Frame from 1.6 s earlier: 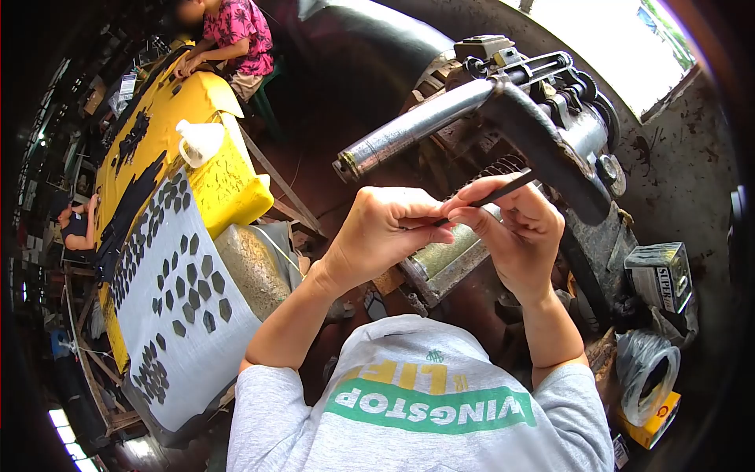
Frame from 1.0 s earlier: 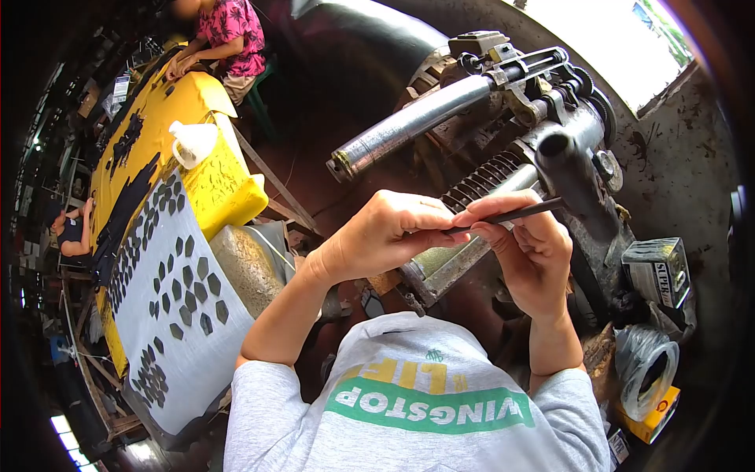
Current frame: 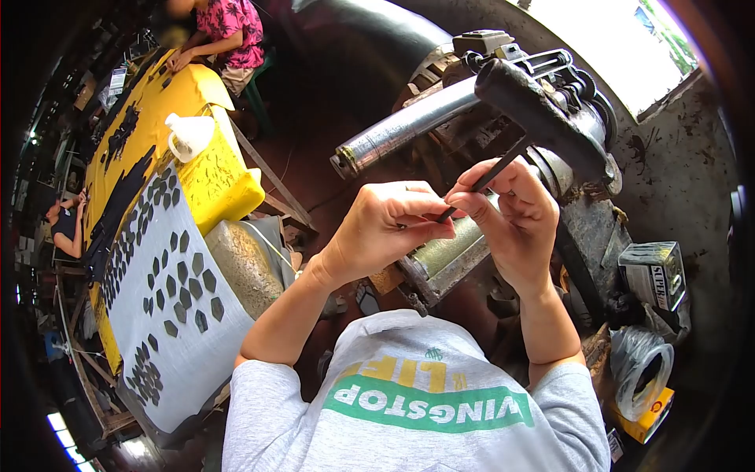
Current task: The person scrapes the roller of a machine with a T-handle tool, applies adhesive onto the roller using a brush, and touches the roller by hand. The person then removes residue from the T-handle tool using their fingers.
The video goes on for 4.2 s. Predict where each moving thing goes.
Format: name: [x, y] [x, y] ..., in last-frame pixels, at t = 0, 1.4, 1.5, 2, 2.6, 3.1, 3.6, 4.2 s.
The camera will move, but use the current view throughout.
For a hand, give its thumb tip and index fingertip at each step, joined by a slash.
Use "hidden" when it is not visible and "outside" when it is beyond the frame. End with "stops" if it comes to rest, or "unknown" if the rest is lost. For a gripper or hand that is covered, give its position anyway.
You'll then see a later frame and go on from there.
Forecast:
dark metal T-handle tool: [534, 130] [502, 131] [496, 142] [466, 141] [461, 116] [507, 112] [527, 114] [551, 150]
left hand: [441, 235]/[458, 212] [428, 235]/[454, 213] [435, 238]/[448, 216] [440, 237]/[447, 205] [439, 234]/[437, 210] [432, 229]/[438, 208] [435, 224]/[443, 203] [445, 231]/[460, 206]
right hand: [460, 197]/[460, 180] [449, 205]/[443, 183] [445, 203]/[443, 182] [447, 198]/[431, 156] [431, 189]/[426, 142] [441, 186]/[436, 140] [452, 185]/[453, 143] [469, 199]/[469, 166]

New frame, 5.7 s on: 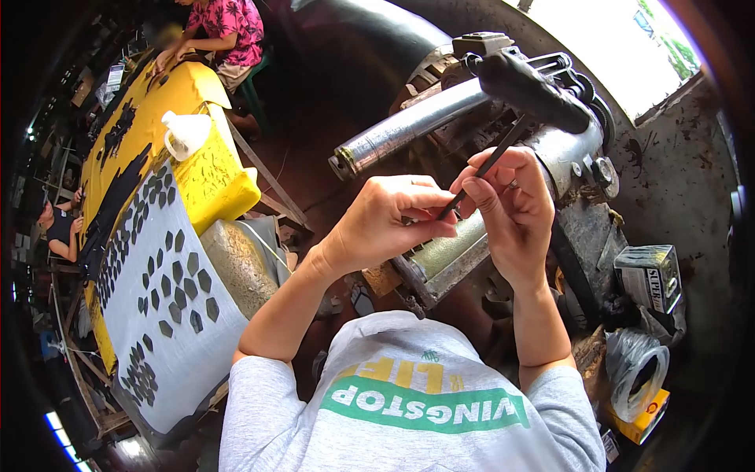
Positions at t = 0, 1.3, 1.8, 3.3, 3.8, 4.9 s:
dark metal T-handle tool: [531, 109] [561, 171] [540, 187] [587, 228] [570, 184] [521, 104]
left hand: [445, 228]/[459, 210] [445, 236]/[462, 219] [448, 242]/[458, 222] [463, 253]/[480, 233] [460, 249]/[468, 228] [447, 232]/[443, 211]
right hand: [473, 183]/[473, 156] [460, 213]/[473, 196] [459, 221]/[473, 210] [494, 235]/[492, 216] [484, 219]/[483, 201] [465, 183]/[473, 144]

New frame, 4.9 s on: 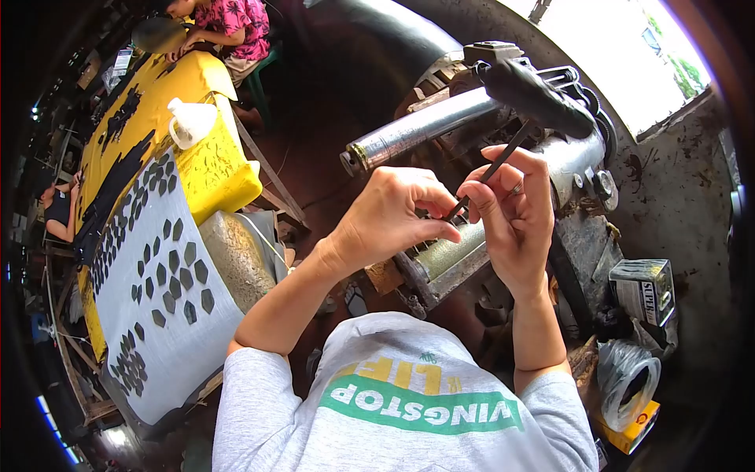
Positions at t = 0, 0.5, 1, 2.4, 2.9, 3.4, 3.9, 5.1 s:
dark metal T-handle tool: [533, 113] [531, 116] [543, 122] [483, 106] [512, 91] [560, 108] [564, 110] [453, 138]
left hand: [455, 233]/[451, 212] [458, 232]/[456, 216] [462, 225]/[465, 211] [442, 223]/[455, 206] [450, 221]/[460, 200] [467, 217]/[476, 199] [470, 211]/[480, 193] [442, 226]/[456, 206]
right hand: [476, 186]/[486, 148] [476, 185]/[480, 159] [488, 187]/[490, 168] [464, 176]/[459, 164] [473, 158]/[470, 150] [507, 168]/[506, 153] [510, 171]/[509, 152] [454, 194]/[447, 182]

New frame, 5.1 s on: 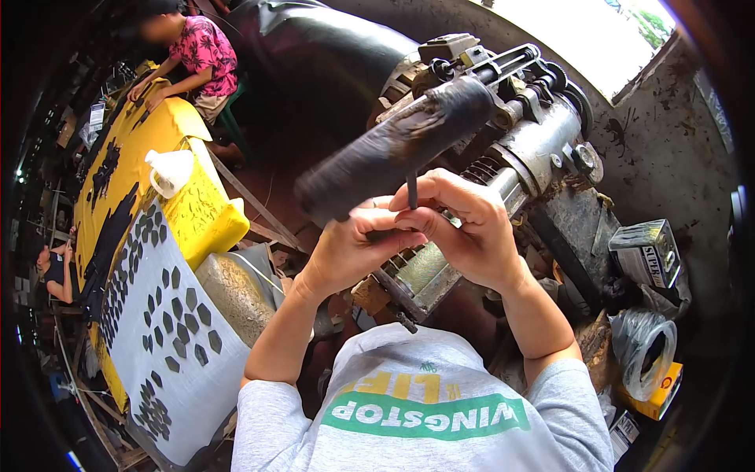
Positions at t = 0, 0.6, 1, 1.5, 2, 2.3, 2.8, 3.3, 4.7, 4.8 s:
dark metal T-handle tool: [403, 153] [415, 139] [400, 171] [386, 149] [380, 147] [388, 141] [402, 126] [414, 128] [479, 159] [467, 145]
left hand: [413, 242]/[422, 219] [417, 245]/[423, 227] [412, 240]/[425, 225] [412, 242]/[423, 226] [408, 236]/[412, 224] [415, 236]/[417, 218] [419, 234]/[415, 218] [426, 234]/[420, 211] [442, 229]/[442, 211] [440, 230]/[443, 212]
right hand: [411, 212]/[401, 202] [405, 214]/[402, 208] [401, 218]/[391, 194] [399, 219]/[391, 197] [398, 212]/[386, 193] [407, 213]/[385, 179] [412, 204]/[401, 170] [415, 201]/[405, 179] [453, 198]/[446, 186] [444, 203]/[441, 189]

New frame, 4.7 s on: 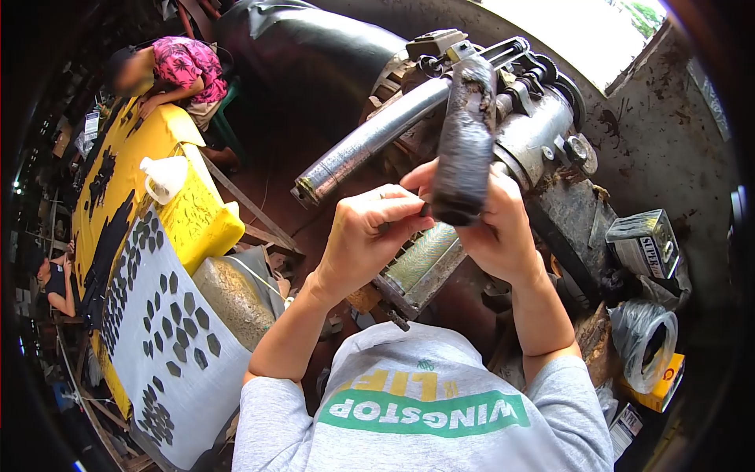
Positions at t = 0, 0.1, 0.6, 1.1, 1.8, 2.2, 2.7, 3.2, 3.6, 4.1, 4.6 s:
dark metal T-handle tool: [462, 153] [449, 139] [420, 125] [402, 142] [424, 126] [419, 131] [471, 119] [453, 114] [469, 125] [437, 137] [403, 138]
left hand: [429, 226]/[428, 207] [427, 227]/[428, 209] [423, 226]/[428, 211] [413, 225]/[418, 209] [419, 224]/[424, 207] [429, 230]/[429, 206] [431, 226]/[428, 206] [428, 231]/[431, 207] [426, 227]/[435, 206] [418, 230]/[430, 207] [413, 231]/[421, 206]
right hand: [436, 194]/[427, 182] [427, 199]/[423, 185] [424, 205]/[408, 183] [412, 204]/[401, 187] [414, 202]/[409, 182] [420, 201]/[410, 179] [426, 192]/[421, 179] [430, 188]/[431, 182] [441, 204]/[421, 186] [421, 205]/[421, 198] [408, 206]/[402, 190]

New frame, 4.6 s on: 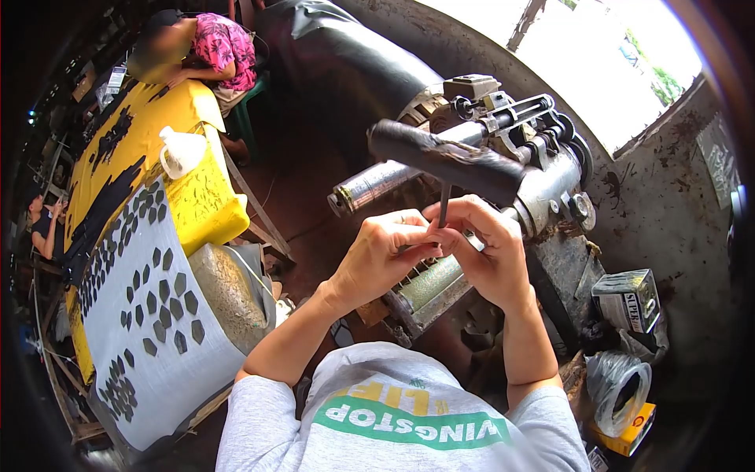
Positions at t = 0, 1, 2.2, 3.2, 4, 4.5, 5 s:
dark metal T-handle tool: [448, 172] [482, 182] [501, 147] [475, 150] [421, 135] [427, 124] [423, 121]
left hand: [439, 256]/[451, 235] [439, 255]/[446, 231] [434, 254]/[437, 236] [428, 263]/[433, 247] [420, 257]/[417, 243] [423, 251]/[418, 241] [419, 249]/[416, 236]
right hand: [441, 233]/[440, 218] [439, 228]/[444, 211] [447, 218]/[437, 210] [440, 225]/[427, 215] [419, 212]/[406, 205] [422, 205]/[404, 193] [409, 206]/[409, 196]

